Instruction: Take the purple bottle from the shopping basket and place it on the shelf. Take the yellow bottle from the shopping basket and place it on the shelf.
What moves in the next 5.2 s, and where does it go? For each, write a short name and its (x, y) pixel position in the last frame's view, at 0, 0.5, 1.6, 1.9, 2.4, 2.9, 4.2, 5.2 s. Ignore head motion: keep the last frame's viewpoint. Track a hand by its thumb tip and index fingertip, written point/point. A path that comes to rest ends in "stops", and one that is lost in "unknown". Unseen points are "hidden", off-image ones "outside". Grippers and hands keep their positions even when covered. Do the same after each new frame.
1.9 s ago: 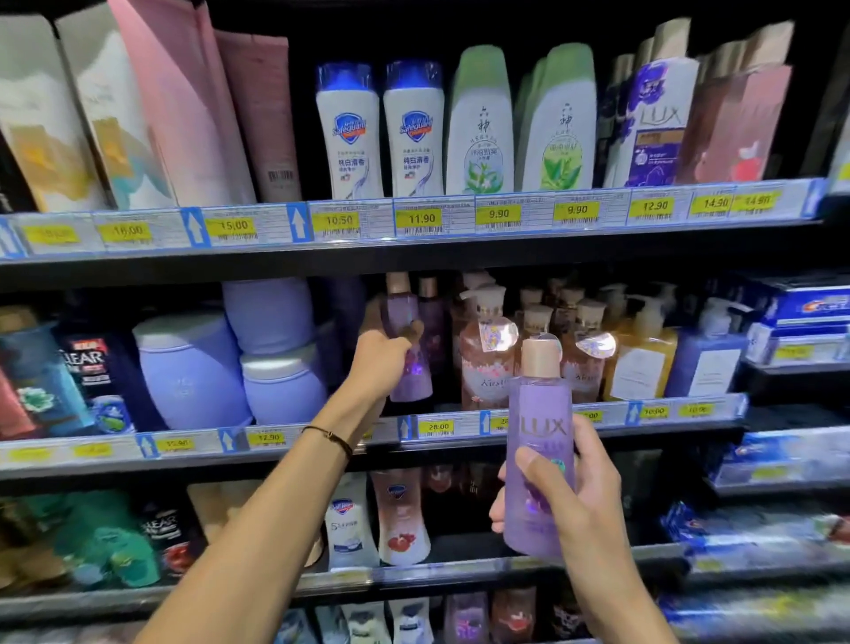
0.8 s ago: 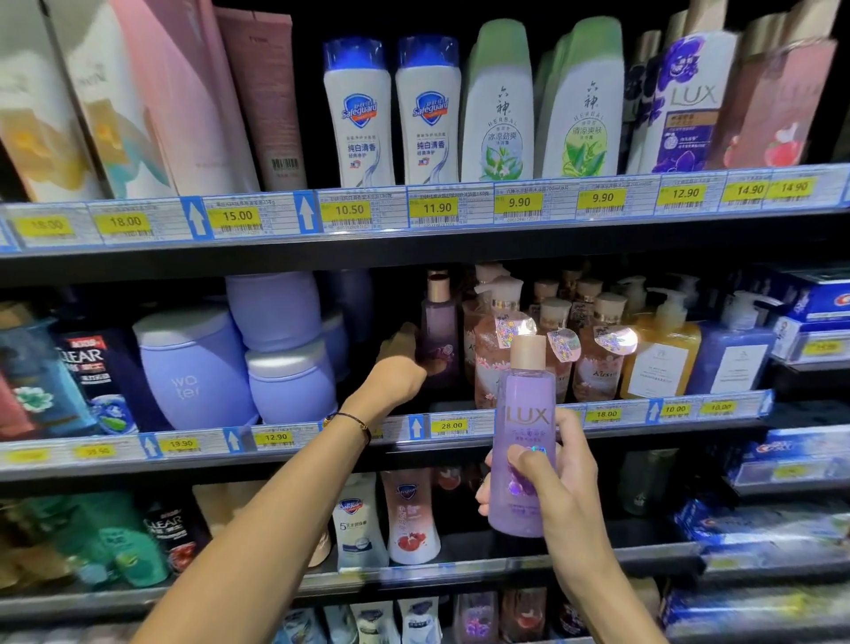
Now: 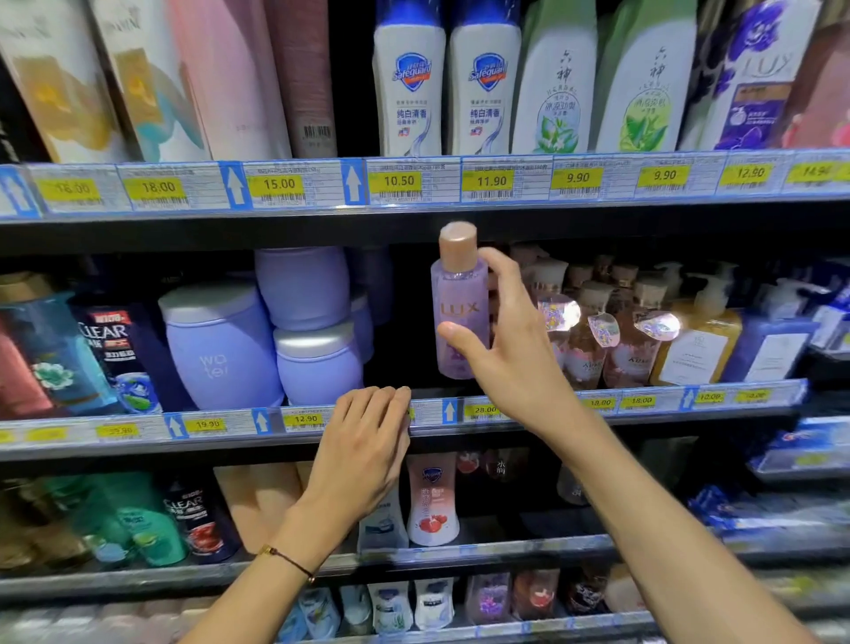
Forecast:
purple LUX bottle: (461, 305) (465, 338) (486, 335) stops
left hand: (404, 422)/(401, 388) (402, 423)/(399, 391) (398, 425)/(395, 392) (404, 425)/(399, 393) (290, 516)/(288, 455) outside outside outside
right hand: (444, 328)/(470, 258) (454, 352)/(484, 301) (478, 397)/(472, 345) (493, 473)/(479, 416) (440, 500)/(435, 436) outside outside outside

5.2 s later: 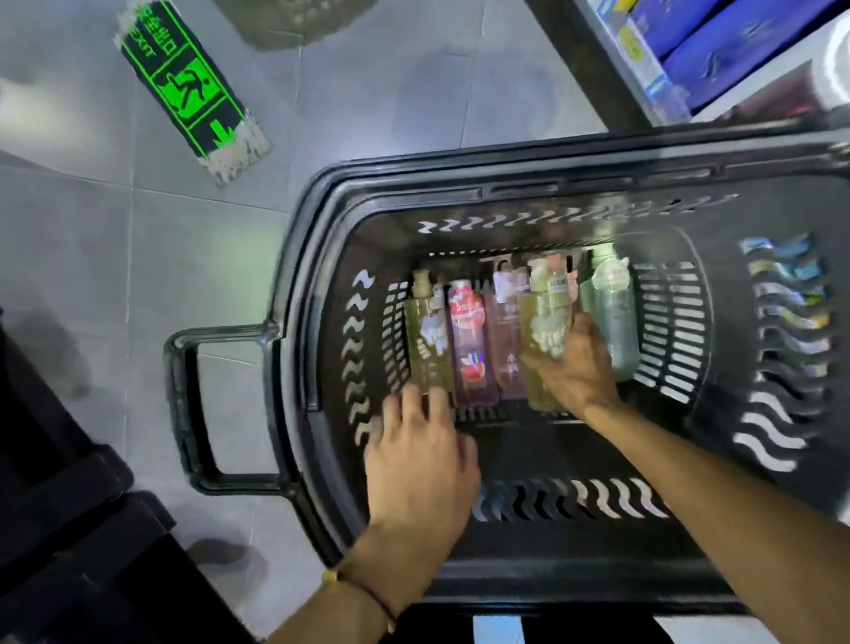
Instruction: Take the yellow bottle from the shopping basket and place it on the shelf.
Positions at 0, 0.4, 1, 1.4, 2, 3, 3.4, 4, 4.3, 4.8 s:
yellow pump bottle: (428, 339) (424, 320) (465, 385) hidden hidden hidden hidden hidden hidden hidden
yellow pump bottle: (545, 339) (591, 341) (643, 375) hidden hidden hidden hidden hidden hidden hidden
left hand: (456, 436)/(437, 402) (453, 335)/(407, 335) (487, 386)/(451, 375) unknown
right hand: (516, 347)/(563, 324) (568, 358)/(605, 330) (594, 390)/(641, 344) unknown

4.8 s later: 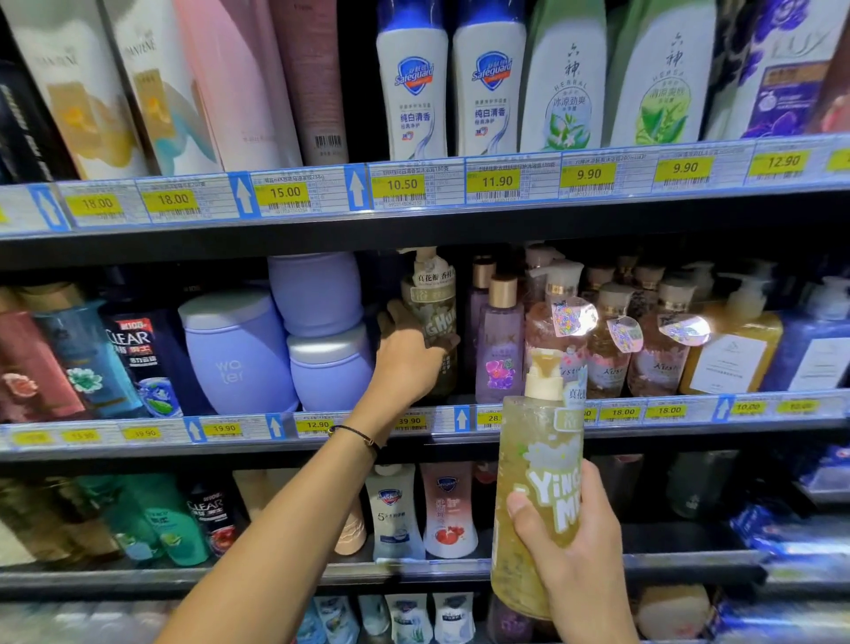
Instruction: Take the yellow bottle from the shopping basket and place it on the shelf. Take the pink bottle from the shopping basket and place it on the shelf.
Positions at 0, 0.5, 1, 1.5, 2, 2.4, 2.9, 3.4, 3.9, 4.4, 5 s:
yellow pump bottle: (432, 323) (425, 314) (411, 301) stops
yellow pump bottle: (538, 491) (516, 446) (454, 347) (427, 334) stops
left hand: (441, 341)/(415, 337) (417, 337)/(411, 328) (325, 441)/(324, 413) (321, 452)/(319, 413) (322, 449)/(319, 413) (324, 444)/(320, 409) (324, 454)/(322, 413) outside outside outside outside
right hand: (512, 510)/(526, 467) (482, 471)/(513, 414) (413, 390)/(464, 330) (397, 369)/(447, 313) (406, 371)/(453, 333) (408, 372)/(448, 340) (409, 406)/(440, 353) outside/(135, 587) outside outside outside

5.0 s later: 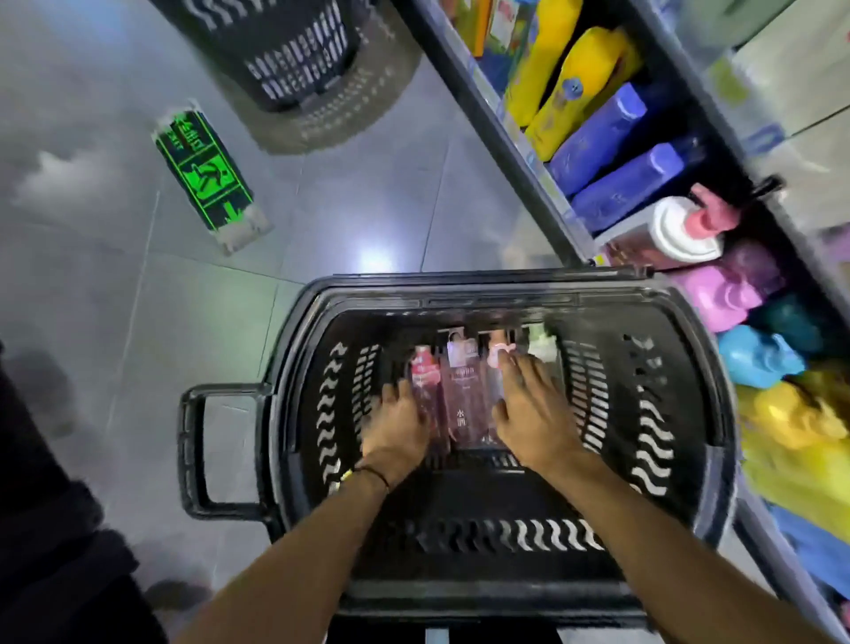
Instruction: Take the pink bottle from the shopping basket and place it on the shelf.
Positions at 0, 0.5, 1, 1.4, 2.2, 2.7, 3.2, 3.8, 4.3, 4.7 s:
pink LUX pump bottle with red tag: (426, 392) (428, 396) (406, 405) (394, 409) (369, 556) hidden hidden hidden hidden hidden
pink pump bottle with silver tag: (464, 392) (464, 392) (458, 379) (449, 382) (583, 546) hidden hidden hidden hidden hidden
left hand: (427, 411)/(402, 383) (445, 403)/(409, 389) (427, 415)/(391, 395) (414, 413)/(381, 394) (405, 547)/(381, 471) unknown
right hand: (495, 406)/(504, 352) (470, 413)/(487, 361) (447, 416)/(483, 375) (425, 413)/(470, 386) (541, 602)/(593, 501) unknown

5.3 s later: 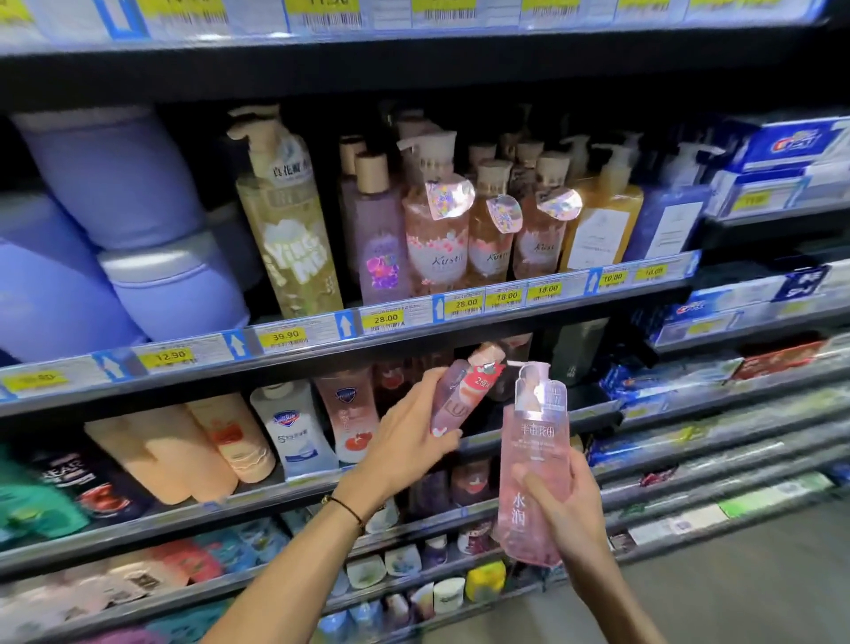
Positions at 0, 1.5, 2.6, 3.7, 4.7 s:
pink LUX pump bottle with red tag: (465, 389) (422, 381) (407, 402) stops
pink pump bottle with silver tag: (534, 469) (547, 430) (533, 413) (464, 392) (448, 407)
left hand: (459, 436)/(455, 378) (438, 426)/(455, 394) (394, 462)/(402, 440) (371, 523)/(358, 469) outside/(212, 607)
right hand: (515, 475)/(534, 455) (523, 437)/(529, 414) (507, 440)/(520, 398) (447, 415)/(466, 403) (314, 609)/(316, 555)

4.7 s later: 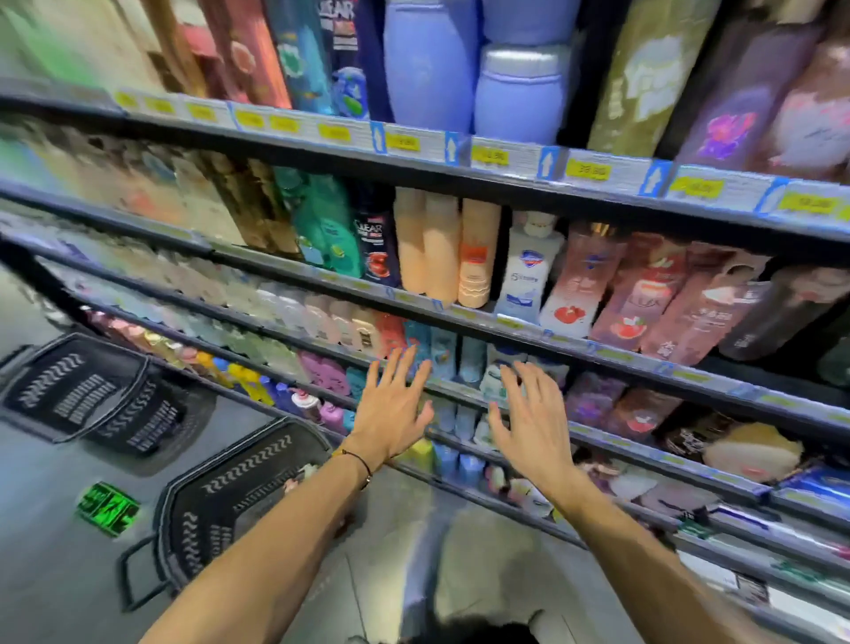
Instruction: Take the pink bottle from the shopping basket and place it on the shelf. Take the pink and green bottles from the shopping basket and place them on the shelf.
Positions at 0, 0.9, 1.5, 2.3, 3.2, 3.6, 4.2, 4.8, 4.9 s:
pale pink bottle with peach pump: hidden (297, 501) (297, 501) (277, 520) (257, 535) (209, 518) (93, 418) outside outside
pale green pump bottle: hidden (320, 489) (320, 489) (320, 489) (307, 501) (273, 486) (158, 363) (28, 254) (18, 245)
left hand: (428, 408)/(423, 367) (207, 464)/(200, 455) (287, 504)/(278, 498) (284, 516)/(271, 519) (266, 528)/(250, 533) (219, 506)/(206, 520) (110, 408)/(83, 414) outside outside
right hand: (495, 406)/(507, 375) (264, 427)/(271, 411) (314, 456)/(307, 435) (292, 484)/(289, 464) (298, 511)/(320, 496) (275, 489)/(281, 488) (150, 375)/(168, 359) (2, 278)/(50, 247) outside/(40, 240)

